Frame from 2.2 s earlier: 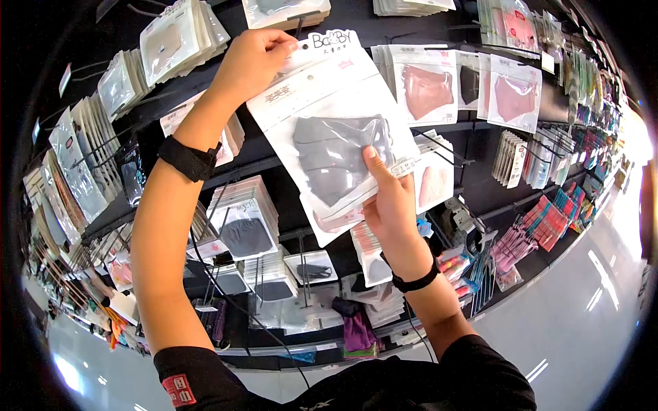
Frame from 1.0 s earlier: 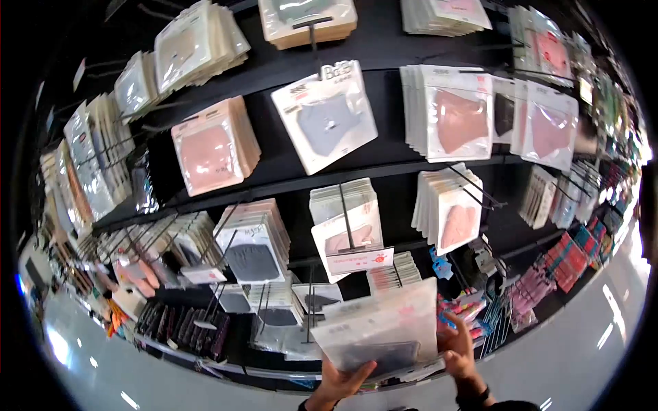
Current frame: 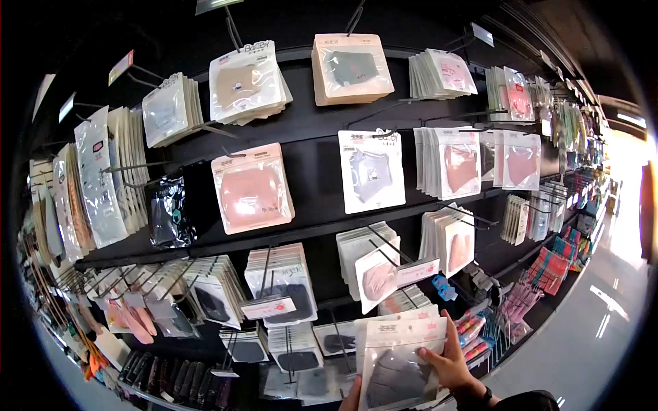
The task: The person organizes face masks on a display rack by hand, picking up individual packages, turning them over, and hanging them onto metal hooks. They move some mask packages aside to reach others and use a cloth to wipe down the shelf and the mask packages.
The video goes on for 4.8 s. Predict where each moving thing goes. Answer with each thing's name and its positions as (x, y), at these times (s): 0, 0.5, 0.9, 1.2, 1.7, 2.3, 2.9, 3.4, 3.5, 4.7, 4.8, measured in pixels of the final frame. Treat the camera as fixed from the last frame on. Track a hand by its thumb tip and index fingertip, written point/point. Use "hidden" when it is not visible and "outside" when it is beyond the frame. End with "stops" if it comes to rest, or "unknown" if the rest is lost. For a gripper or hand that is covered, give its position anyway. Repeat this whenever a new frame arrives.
stack of gray mask packages: (399, 364) (401, 372) (402, 378) (401, 364) (395, 359) (384, 359) (376, 356) (400, 367) (399, 360) (388, 172) (388, 172)
left hand: outside/(361, 377) (380, 406)/(369, 381) outside/(361, 385) outside/(362, 384) (369, 403)/(351, 378) (349, 381)/(345, 363) (354, 382)/(332, 368) (382, 382)/(371, 366) (383, 382)/(371, 364) (384, 215)/(377, 205) (383, 214)/(376, 205)
right hand: (420, 352)/(442, 313) (421, 366)/(436, 331) (422, 367)/(438, 331) (423, 363)/(446, 324) (435, 336)/(433, 302) (421, 345)/(419, 332) (422, 336)/(427, 330) (452, 350)/(457, 344) (451, 340)/(457, 335) (397, 125)/(397, 118) (398, 126)/(398, 118)

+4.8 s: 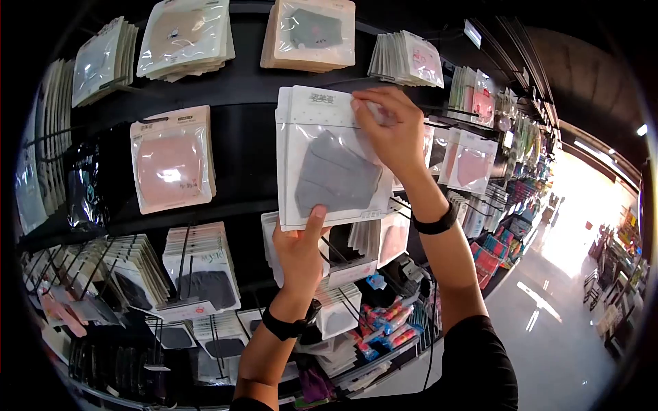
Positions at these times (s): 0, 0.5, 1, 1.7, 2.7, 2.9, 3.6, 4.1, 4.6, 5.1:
stack of gray mask packages: (333, 159) (347, 160) (358, 168) (372, 167) (378, 170) (371, 173) (295, 145) hidden hidden hidden
left hand: (320, 209)/(313, 196) (323, 211)/(309, 194) (320, 217)/(266, 190) (333, 212)/(279, 179) (360, 222)/(324, 174) (352, 219)/(318, 172) (329, 241)/(307, 217) (427, 365)/(429, 350) (416, 345)/(416, 347) outside
right hand: (358, 106)/(359, 96) (358, 115)/(360, 101) (379, 120)/(391, 92) (385, 132)/(394, 104) (379, 123)/(373, 104) (372, 127)/(368, 106) (319, 128)/(325, 116) (414, 319)/(415, 313) (361, 386)/(361, 382) (319, 351)/(317, 345)

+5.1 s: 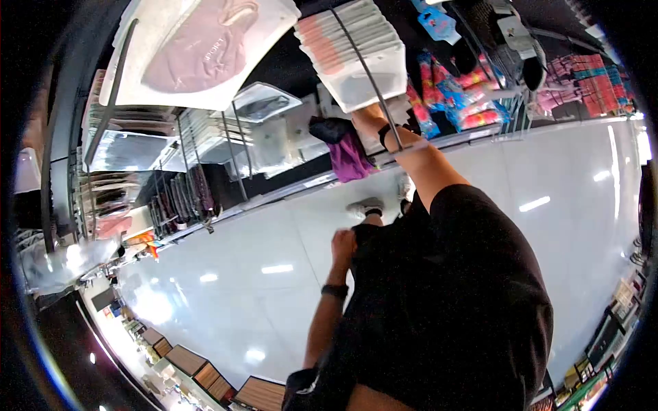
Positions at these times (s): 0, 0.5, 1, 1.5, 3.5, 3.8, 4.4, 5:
black mask package: hidden hidden (373, 163) (340, 197) (240, 285) (191, 304) (203, 328) (208, 329)
dark gray and purple cloth: (343, 149) (343, 149) (343, 149) (338, 141) (253, 262) (265, 281) (197, 298) (221, 294)
left hand: (351, 232)/(354, 237) (352, 229)/(352, 233) (360, 155)/(370, 154) (333, 200)/(333, 197) (219, 303)/(233, 277) (217, 323)/(206, 299) (171, 359)/(159, 351) (203, 352)/(176, 313)
right hand: (358, 114)/(357, 104) (363, 126)/(362, 116) (389, 169)/(385, 158) (353, 161)/(354, 159) (253, 310)/(243, 291) (220, 327)/(207, 307) (218, 358)/(203, 312) (227, 357)/(208, 317)

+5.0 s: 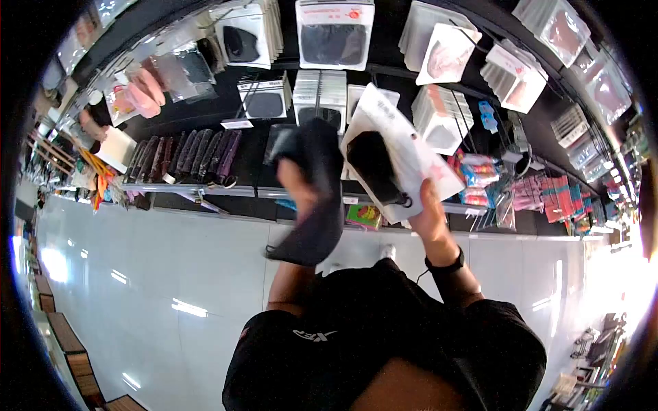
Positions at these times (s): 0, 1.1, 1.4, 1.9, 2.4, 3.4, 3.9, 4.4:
black mask package: (393, 156) (378, 205) (372, 219) (407, 190) (583, 133) outside outside hidden
dark gray and purple cloth: (308, 193) (349, 254) (345, 258) (366, 232) (359, 219) (355, 223) (332, 218) (388, 189)
left hand: (302, 209)/(290, 148) (393, 210)/(387, 173) (392, 224)/(383, 185) (416, 214)/(417, 191) (393, 212)/(394, 207) (383, 210)/(385, 207) (382, 221)/(372, 198) (415, 183)/(415, 175)
right hand: (427, 176)/(398, 148) (404, 178)/(410, 145) (370, 210)/(403, 156) (406, 174)/(451, 153) (601, 117)/(613, 125) unknown

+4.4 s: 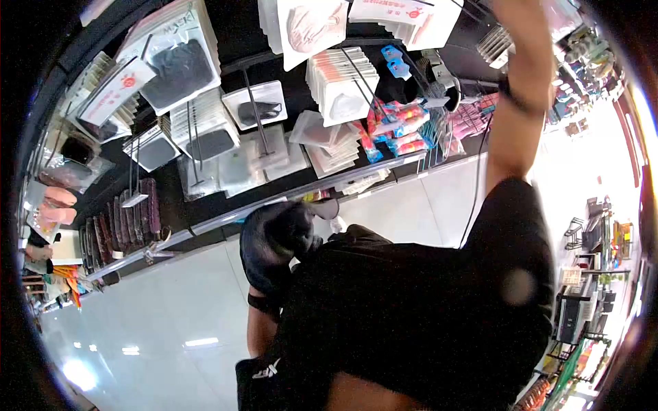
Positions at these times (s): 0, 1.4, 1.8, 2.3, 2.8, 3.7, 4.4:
pink mask package: hidden (326, 145) (332, 147) (347, 140) (337, 197) (266, 277) (267, 248)
dark gray and purple cloth: (280, 240) (340, 202) (348, 188) (349, 186) (312, 253) (278, 313) (287, 284)
left hand: (309, 217)/(306, 207) (363, 200)/(346, 190) (370, 190)/(354, 176) (378, 175)/(365, 166) (334, 221)/(330, 201) (315, 313)/(285, 289) (290, 286)/(310, 259)
right hand: outside (329, 150)/(326, 144) (333, 155)/(328, 141) (362, 153)/(359, 144) (337, 232)/(328, 199) (293, 300)/(283, 312) (298, 284)/(286, 267)

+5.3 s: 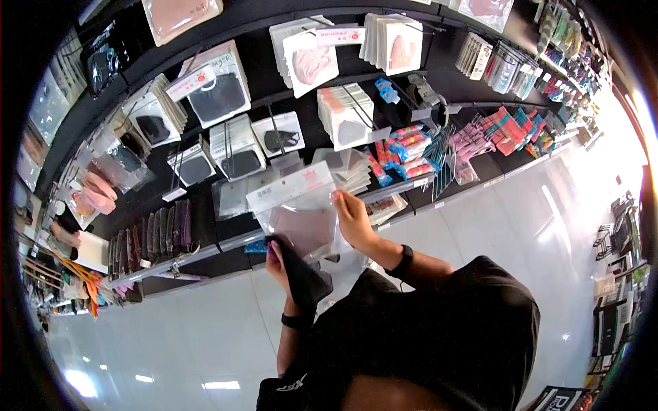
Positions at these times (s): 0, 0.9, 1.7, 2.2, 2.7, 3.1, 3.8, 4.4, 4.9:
pink mask package: (299, 216) (331, 150) (367, 71) outside outside outside outside hidden hidden
dark gray and purple cloth: (302, 275) (313, 220) (368, 162) (331, 158) (331, 162) (321, 174) (298, 216) (269, 209) (285, 181)
left hand: (272, 241)/(284, 237) (291, 192)/(301, 182) (360, 155)/(360, 155) (313, 144)/(314, 144) (314, 146)/(317, 146) (304, 160)/(305, 158) (269, 207)/(266, 204) (253, 200)/(263, 195) (267, 165)/(274, 164)
right hand: (333, 194)/(333, 209) (365, 147)/(362, 137) (406, 75)/(400, 67) outside outside outside outside (406, 194)/(410, 200) (367, 188)/(367, 187)

